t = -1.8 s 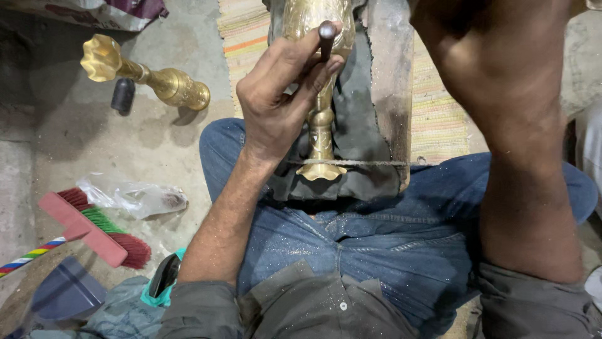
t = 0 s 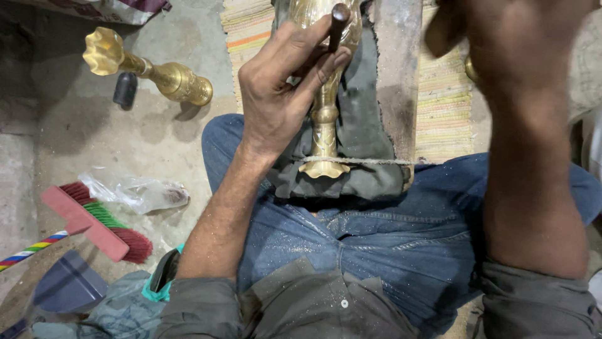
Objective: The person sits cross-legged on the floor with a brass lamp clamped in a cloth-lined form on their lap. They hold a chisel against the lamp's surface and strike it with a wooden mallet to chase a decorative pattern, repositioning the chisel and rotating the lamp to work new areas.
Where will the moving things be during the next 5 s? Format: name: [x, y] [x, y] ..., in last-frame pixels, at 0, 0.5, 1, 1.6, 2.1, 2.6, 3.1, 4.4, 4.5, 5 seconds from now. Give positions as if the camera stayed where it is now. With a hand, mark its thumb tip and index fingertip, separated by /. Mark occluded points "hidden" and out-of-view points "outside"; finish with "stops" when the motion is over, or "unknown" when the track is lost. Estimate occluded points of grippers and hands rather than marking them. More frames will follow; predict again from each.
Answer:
dark metal chisel: [337, 30] [332, 37] [335, 32] [334, 35] [334, 36] [334, 36] [252, 45] [345, 35] stops
wooden mallet: hidden [392, 7] [392, 8] [393, 8] hidden hidden hidden [523, 7] [461, 19] [458, 19]
left hand: [341, 61]/[331, 20] [339, 61]/[333, 27] [337, 64]/[331, 27] [336, 64]/[330, 26] [337, 67]/[333, 29] [337, 67]/[334, 27] [274, 51]/[259, 21] [341, 68]/[340, 30] stops

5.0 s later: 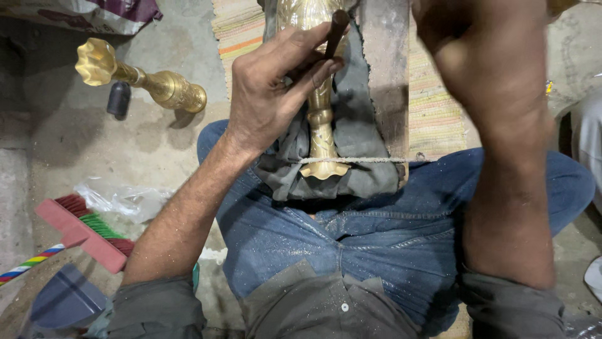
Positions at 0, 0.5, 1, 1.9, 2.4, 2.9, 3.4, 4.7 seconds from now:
wooden mallet: [444, 19] [449, 21] [454, 21] [475, 19] [485, 19] [490, 15] hidden hidden
right hand: [461, 15]/[462, 16] [466, 17]/[463, 13] [468, 18]/[466, 13] [475, 20]/[474, 17] [470, 17]/[475, 9] [470, 16]/[477, 10] outside [476, 7]/outside

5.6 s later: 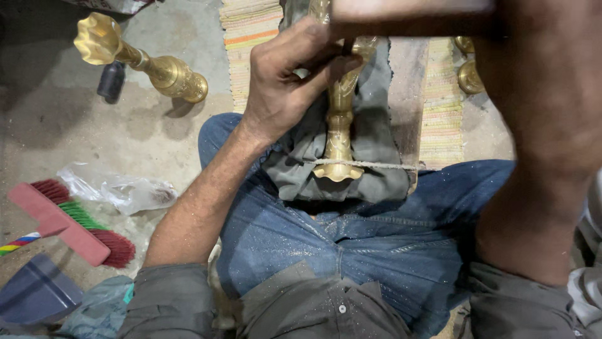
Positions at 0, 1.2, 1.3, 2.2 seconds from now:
wooden mallet: [428, 18] [512, 19] [423, 20] [489, 30]
left hand: [354, 65]/[351, 25] [349, 66]/[351, 31] [348, 68]/[349, 36] [346, 70]/[348, 42]
right hand: [496, 25]/[504, 8] [488, 26]/[495, 14] [490, 27]/[496, 24] [495, 33]/[492, 24]

